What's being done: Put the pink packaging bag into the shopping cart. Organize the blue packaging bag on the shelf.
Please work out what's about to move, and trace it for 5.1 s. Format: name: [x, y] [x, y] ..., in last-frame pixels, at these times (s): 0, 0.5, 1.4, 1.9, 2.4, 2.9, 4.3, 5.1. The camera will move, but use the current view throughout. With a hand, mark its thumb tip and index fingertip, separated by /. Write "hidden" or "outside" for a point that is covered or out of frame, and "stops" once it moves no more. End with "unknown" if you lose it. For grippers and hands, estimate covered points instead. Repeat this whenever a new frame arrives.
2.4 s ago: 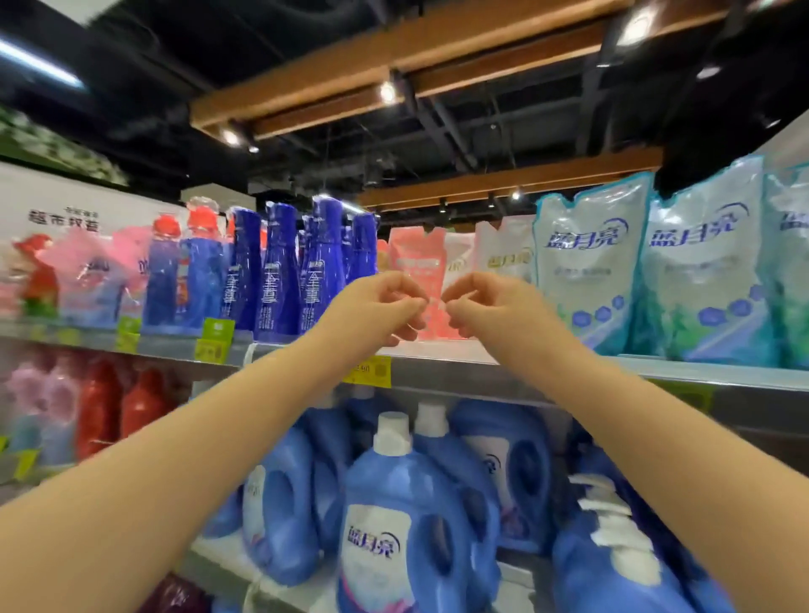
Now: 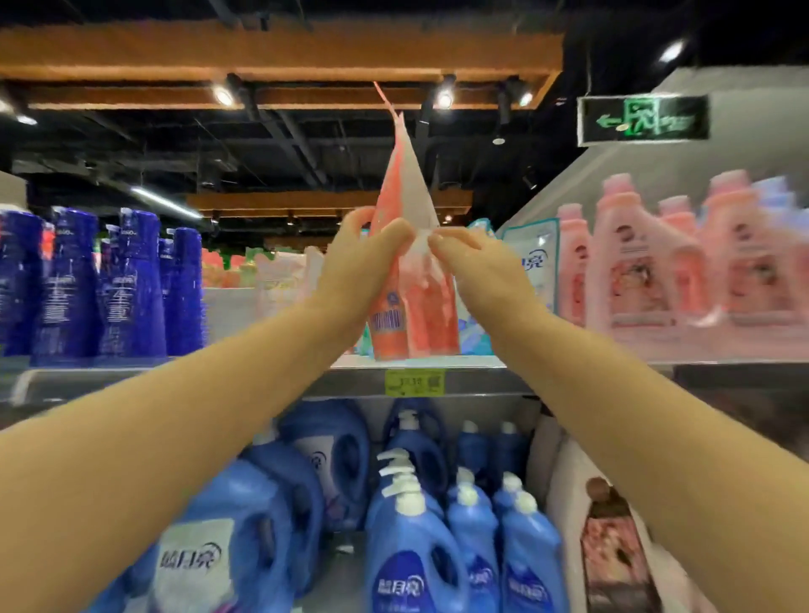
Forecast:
pink and white detergent pouches: [411, 253] outside hidden hidden hidden hidden hidden hidden
left hand: [417, 233]/[401, 218] outside unknown
right hand: [431, 236]/[418, 250] outside unknown

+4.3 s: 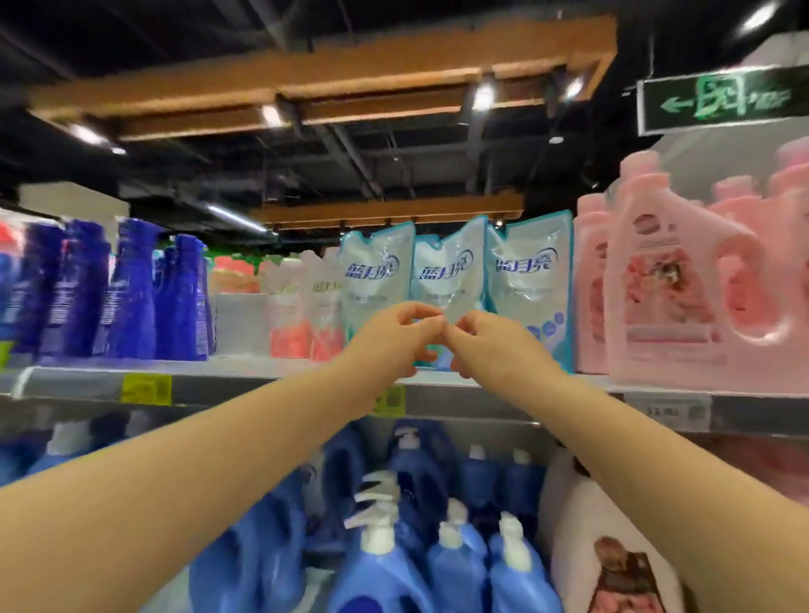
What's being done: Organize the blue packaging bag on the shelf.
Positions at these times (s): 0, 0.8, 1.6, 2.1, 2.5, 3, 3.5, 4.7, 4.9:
blue-edged detergent pouch: [375, 288] [363, 296] [367, 293] [316, 278] [247, 278] [195, 291] [200, 297] [265, 262] [265, 262]
blue-edged detergent pouch: [449, 288] [439, 299] [470, 262] [527, 264] [422, 274] [266, 287] [252, 296] [281, 285] [281, 285]
left hand: [445, 319]/[451, 319] [393, 319]/[363, 306] [371, 319]/[364, 310] [319, 312]/[311, 297] [256, 305]/[245, 296] [216, 311]/[200, 307] [218, 307]/[167, 300] [406, 308]/[356, 280] [410, 317]/[359, 287]
right hand: [435, 325]/[448, 353] [442, 313]/[495, 289] [468, 276]/[509, 248] [516, 269]/[557, 243] [417, 281]/[459, 259] [261, 292]/[312, 273] [247, 298]/[304, 288] [424, 299]/[436, 286] [425, 309]/[430, 293]

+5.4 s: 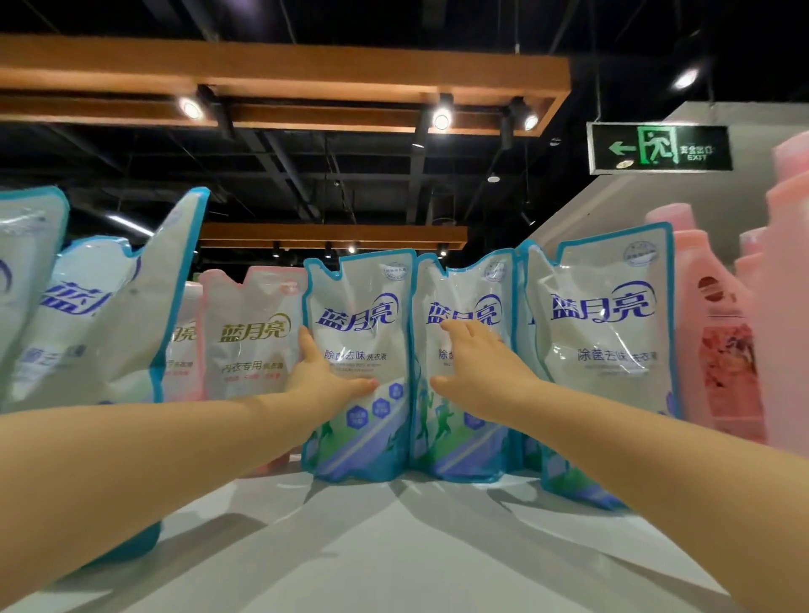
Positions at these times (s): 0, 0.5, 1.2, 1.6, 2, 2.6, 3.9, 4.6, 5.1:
blue-edged detergent pouch: [359, 364] [298, 363] [368, 363] [350, 361] [357, 362] [358, 366] [352, 363] stops
blue-edged detergent pouch: [465, 364] [467, 365] [472, 363] [466, 361] [466, 361] [466, 361] [457, 360] [348, 374] [330, 379]
left hand: [374, 377]/[298, 323] [305, 374]/[242, 331] [374, 380]/[324, 338] [367, 379]/[297, 327] [376, 378]/[300, 319] [383, 356]/[303, 303] [425, 371]/[386, 313] [283, 253]/[295, 255] [266, 250]/[280, 259]
right hand: [430, 373]/[437, 318] [435, 377]/[432, 322] [438, 391]/[440, 346] [394, 443]/[362, 398] [378, 456]/[352, 381] [391, 369]/[384, 347] [456, 238]/[466, 231] [372, 230]/[373, 228] [441, 386]/[424, 340]

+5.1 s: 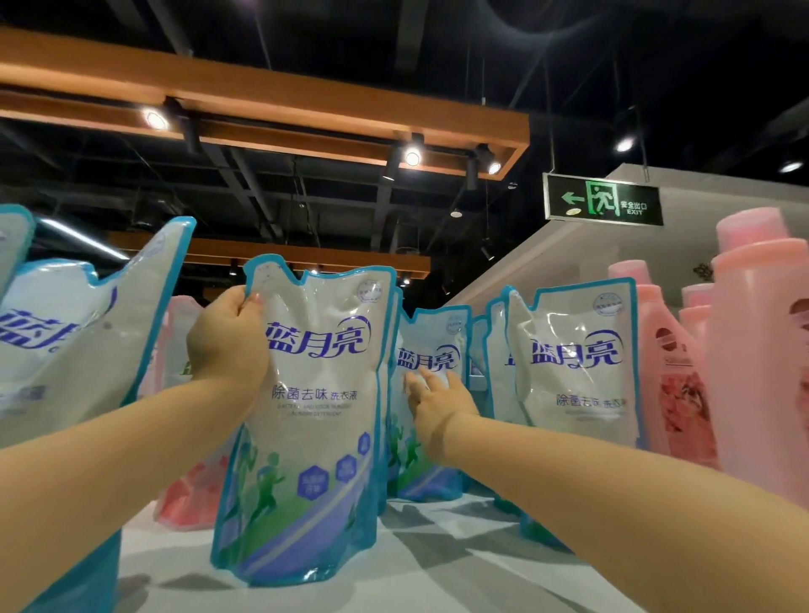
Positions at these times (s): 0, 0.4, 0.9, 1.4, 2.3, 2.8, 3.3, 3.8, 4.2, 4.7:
blue-edged detergent pouch: [578, 398] [578, 398] [578, 398] [578, 398] [578, 398] [578, 398] [578, 410] [435, 400] [325, 409] [333, 411]
blue-edged detergent pouch: [310, 420] [314, 416] [314, 419] [423, 417] [444, 408] [458, 405] stops
left hand: [252, 281]/[264, 290] [253, 281]/[264, 289] [264, 287]/[263, 287] [364, 294]/[374, 309] [435, 445]/[404, 435] [554, 383]/[512, 376] [594, 433]/[520, 374] [441, 423]/[380, 355] [328, 432]/[259, 344] [506, 443]/[473, 312]
right hand: [419, 424]/[402, 376] [424, 476]/[384, 394] [401, 437]/[395, 358] [417, 534]/[447, 500] [448, 465]/[478, 391] [574, 387]/[578, 371] [576, 461]/[622, 419] [425, 446]/[475, 387] [319, 495]/[375, 382] [501, 422]/[545, 323]

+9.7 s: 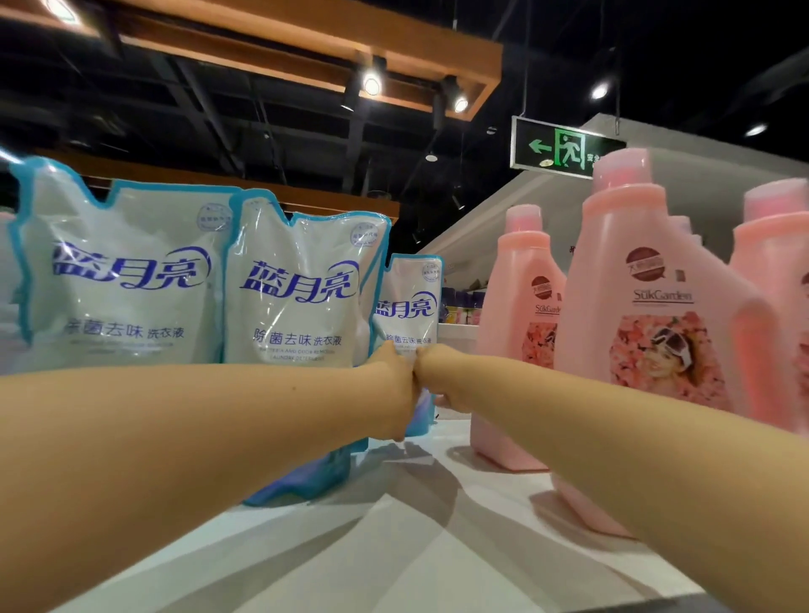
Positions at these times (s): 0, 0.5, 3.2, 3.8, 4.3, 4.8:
blue-edged detergent pouch: [126, 326] [126, 326] [126, 326] [159, 335] [301, 327] [446, 354]
blue-edged detergent pouch: [303, 341] [303, 341] [423, 361] [398, 350] [398, 350] hidden
blue-edged detergent pouch: [407, 341] [401, 359] hidden hidden hidden hidden
right hand: [411, 368]/[406, 365] [328, 370]/[341, 344] [384, 330]/[427, 308] [89, 395]/[226, 292] [240, 379]/[359, 270] [426, 399]/[494, 305]

